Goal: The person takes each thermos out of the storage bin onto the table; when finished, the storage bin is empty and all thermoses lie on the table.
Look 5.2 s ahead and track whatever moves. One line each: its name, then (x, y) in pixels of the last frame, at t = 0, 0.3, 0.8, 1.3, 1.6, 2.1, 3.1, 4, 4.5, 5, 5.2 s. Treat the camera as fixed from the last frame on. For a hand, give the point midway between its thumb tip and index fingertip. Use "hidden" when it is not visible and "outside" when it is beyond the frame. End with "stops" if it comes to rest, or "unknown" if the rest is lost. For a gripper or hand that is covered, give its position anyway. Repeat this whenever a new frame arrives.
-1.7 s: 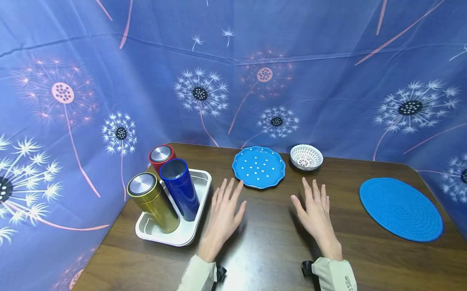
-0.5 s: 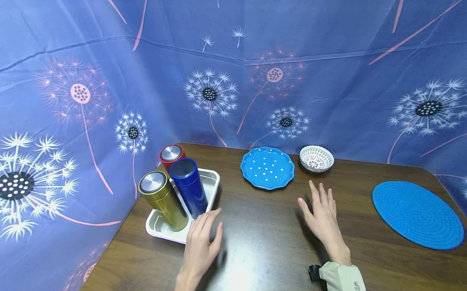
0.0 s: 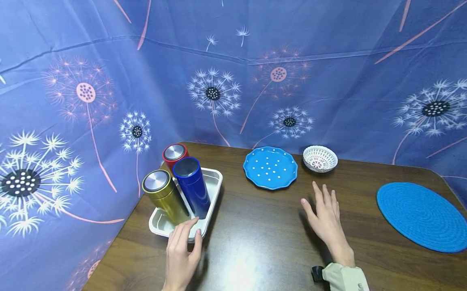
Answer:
left hand: (201, 227) (186, 228) (160, 227) (153, 220) (155, 217) stops

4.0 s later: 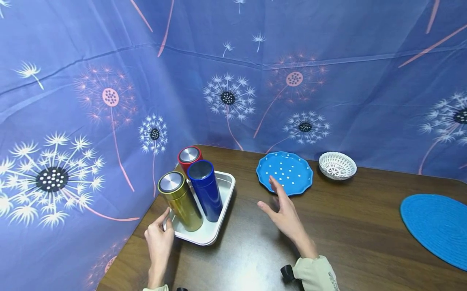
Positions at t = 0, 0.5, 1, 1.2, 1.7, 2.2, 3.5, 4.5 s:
blue thermos: (206, 191) (206, 191) (206, 191) (206, 191) (206, 191) (205, 190) (203, 180) (216, 175)
right hand: (269, 190) (252, 189) (237, 188) (232, 188) (219, 186) (210, 187) (205, 177) (218, 173)

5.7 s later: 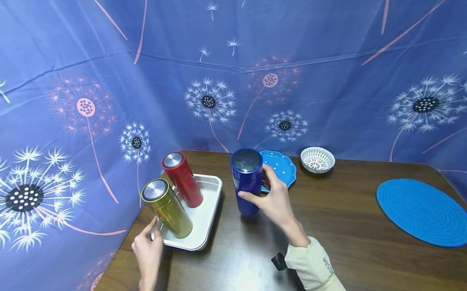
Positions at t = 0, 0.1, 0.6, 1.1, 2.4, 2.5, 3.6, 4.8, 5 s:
blue thermos: (247, 182) (253, 183) (283, 185) (316, 191) (330, 192) stops
right hand: (250, 179) (257, 181) (289, 182) (324, 186) (340, 189) (341, 190) (344, 223) (282, 207) (273, 206)

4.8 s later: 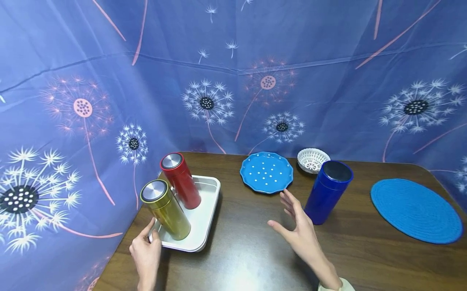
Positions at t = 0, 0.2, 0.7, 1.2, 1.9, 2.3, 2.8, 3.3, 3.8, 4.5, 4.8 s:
right hand: (282, 207) (272, 206) (250, 205) (228, 201) (197, 203) (182, 204) (172, 205) (164, 206) (164, 206) (159, 204) (163, 200)

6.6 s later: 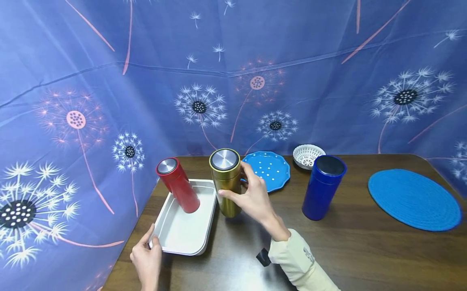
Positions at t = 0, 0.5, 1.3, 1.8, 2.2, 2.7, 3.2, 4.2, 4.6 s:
gold thermos: (227, 183) (251, 182) (275, 184) stops
right hand: (229, 177) (254, 177) (280, 178) (281, 180) (281, 179) (285, 184) (288, 199) (265, 219) (252, 208)

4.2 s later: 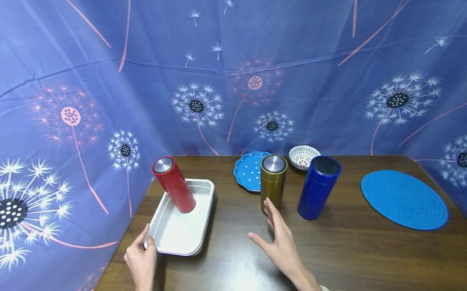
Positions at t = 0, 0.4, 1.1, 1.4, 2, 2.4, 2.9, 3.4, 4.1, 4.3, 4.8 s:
right hand: (263, 218) (250, 207) (228, 192) (218, 189) (208, 185) (198, 180) (186, 175) (176, 177) (173, 179) (172, 177) (168, 171)

